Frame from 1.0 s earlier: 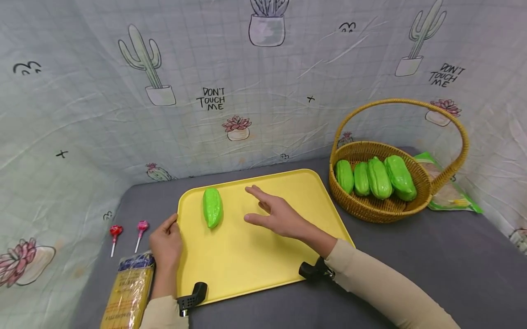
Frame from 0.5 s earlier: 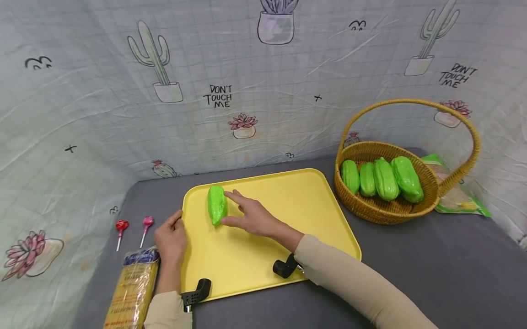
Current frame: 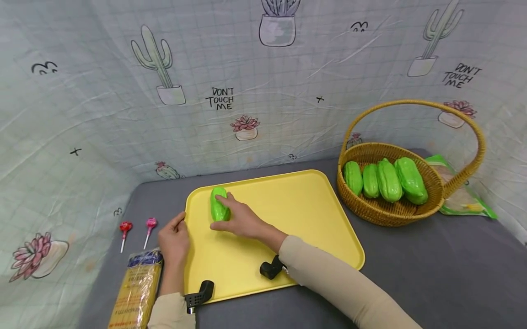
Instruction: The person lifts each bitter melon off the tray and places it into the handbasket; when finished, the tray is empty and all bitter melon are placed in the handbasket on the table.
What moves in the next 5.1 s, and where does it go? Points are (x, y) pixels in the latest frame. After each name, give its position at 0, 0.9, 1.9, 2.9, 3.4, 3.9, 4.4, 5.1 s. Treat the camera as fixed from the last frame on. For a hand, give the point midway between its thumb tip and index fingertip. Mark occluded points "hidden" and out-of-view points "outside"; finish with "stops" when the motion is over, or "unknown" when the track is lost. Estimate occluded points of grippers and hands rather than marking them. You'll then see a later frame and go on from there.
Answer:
green bitter melon: (220, 205) (219, 205) (218, 207) (226, 201) (244, 198) (284, 186) (325, 178) (362, 170)
right hand: (211, 209) (213, 210) (211, 214) (222, 208) (242, 208) (283, 197) (326, 189) (364, 178)

